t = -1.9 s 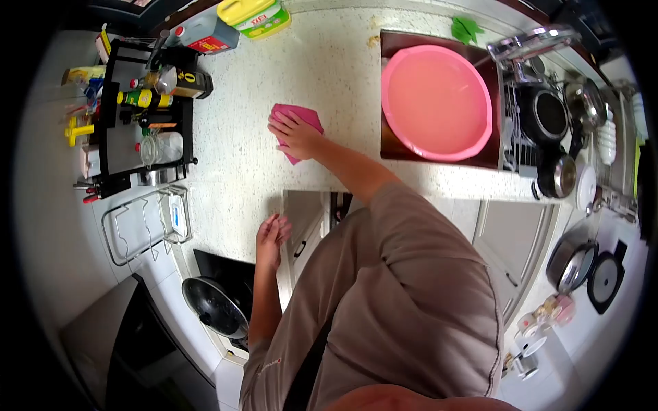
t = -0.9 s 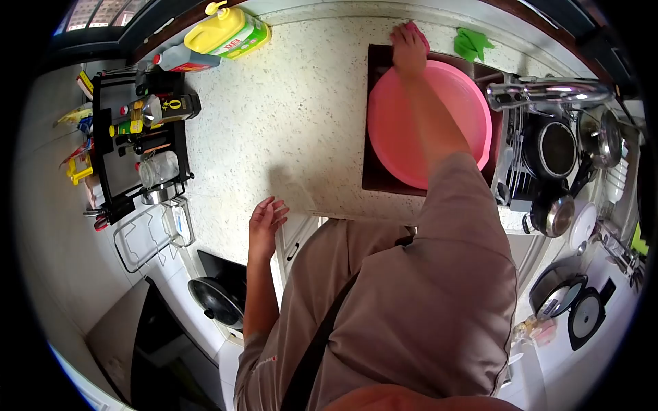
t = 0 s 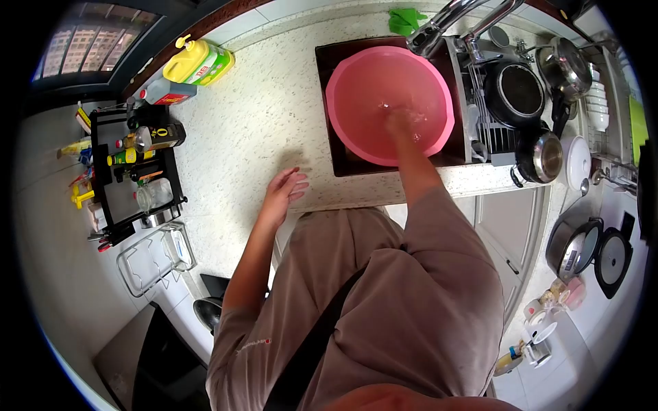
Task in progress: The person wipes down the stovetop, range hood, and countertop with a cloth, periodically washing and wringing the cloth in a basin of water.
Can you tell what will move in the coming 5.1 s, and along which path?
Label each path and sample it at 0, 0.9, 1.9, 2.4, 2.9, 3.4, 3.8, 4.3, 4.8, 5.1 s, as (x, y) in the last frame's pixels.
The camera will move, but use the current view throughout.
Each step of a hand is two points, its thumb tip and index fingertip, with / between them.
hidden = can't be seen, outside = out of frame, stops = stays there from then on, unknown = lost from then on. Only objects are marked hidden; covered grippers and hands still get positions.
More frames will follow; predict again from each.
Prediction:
pink cleaning cloth: (403, 116) (335, 130) (349, 121) (328, 95) (256, 143) (259, 88) (232, 180) (230, 131) (207, 172) (203, 234)
left hand: (294, 173)/(298, 168) (328, 99)/(345, 106) (342, 93)/(356, 92) (272, 123)/(284, 125) (220, 189)/(228, 186) (215, 199)/(223, 195) (216, 210)/(219, 208) (216, 218)/(209, 215) (212, 233)/(205, 232) (212, 252)/(208, 253)
right hand: (385, 117)/(392, 111) (322, 126)/(323, 124) (341, 85)/(349, 90) (327, 79)/(336, 88) (249, 160)/(244, 136) (251, 100)/(246, 85) (238, 195)/(228, 188) (225, 145)/(223, 130) (213, 184)/(204, 171) (211, 245)/(205, 243)

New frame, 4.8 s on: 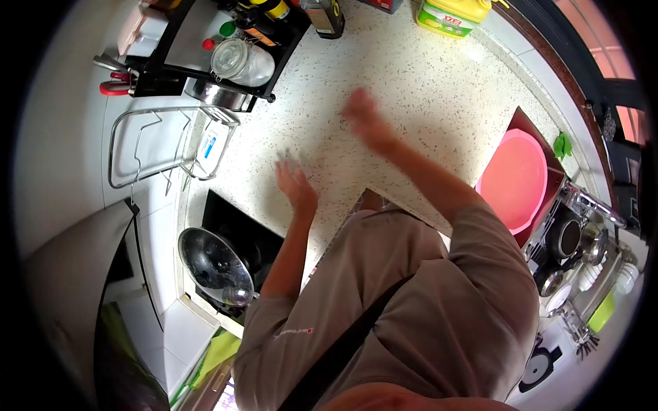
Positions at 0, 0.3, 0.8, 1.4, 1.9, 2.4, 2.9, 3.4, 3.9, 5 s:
pink cleaning cloth: (359, 104) (272, 157) (448, 66) (541, 122) (547, 154) (463, 140) (515, 193) (507, 198) (516, 182) (461, 165)
left hand: (302, 171)/(286, 161) (279, 190)/(264, 185) (332, 160)/(315, 147) (408, 163)/(391, 143) (437, 168)/(426, 149) (434, 170)/(424, 150) (435, 171)/(428, 153) (461, 173)/(453, 157) (456, 168)/(448, 152) (459, 174)/(455, 159)
right hand: (354, 122)/(356, 100) (276, 178)/(266, 170) (437, 68)/(443, 52) (534, 117)/(540, 108) (546, 152)/(550, 149) (450, 156)/(456, 137) (511, 192)/(516, 186) (507, 195)/(507, 195) (525, 174)/(521, 176) (476, 160)/(463, 153)

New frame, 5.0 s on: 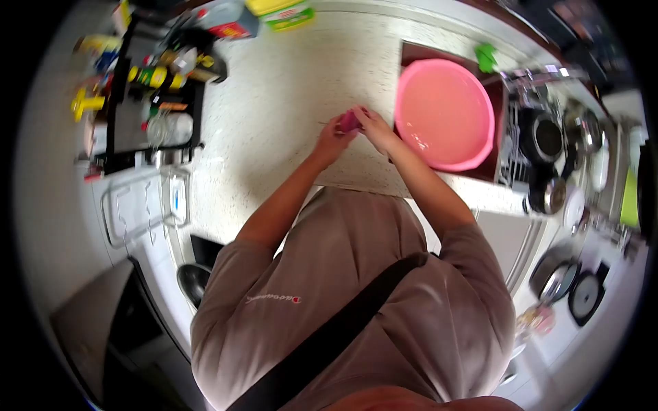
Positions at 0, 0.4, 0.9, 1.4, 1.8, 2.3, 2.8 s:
pink cleaning cloth: (350, 121) (352, 110) (312, 112) (214, 187) (195, 232) (194, 207) (197, 191)
left hand: (352, 130)/(347, 120) (324, 122)/(326, 122) (279, 174)/(278, 171) (259, 229)/(258, 225) (252, 249)/(252, 244) (252, 242)/(253, 236) (258, 230)/(259, 225)
right hand: (355, 109)/(346, 111) (370, 94)/(359, 101) (314, 125)/(306, 103) (225, 191)/(213, 194) (202, 237)/(191, 234) (203, 216)/(191, 207) (210, 191)/(194, 197)

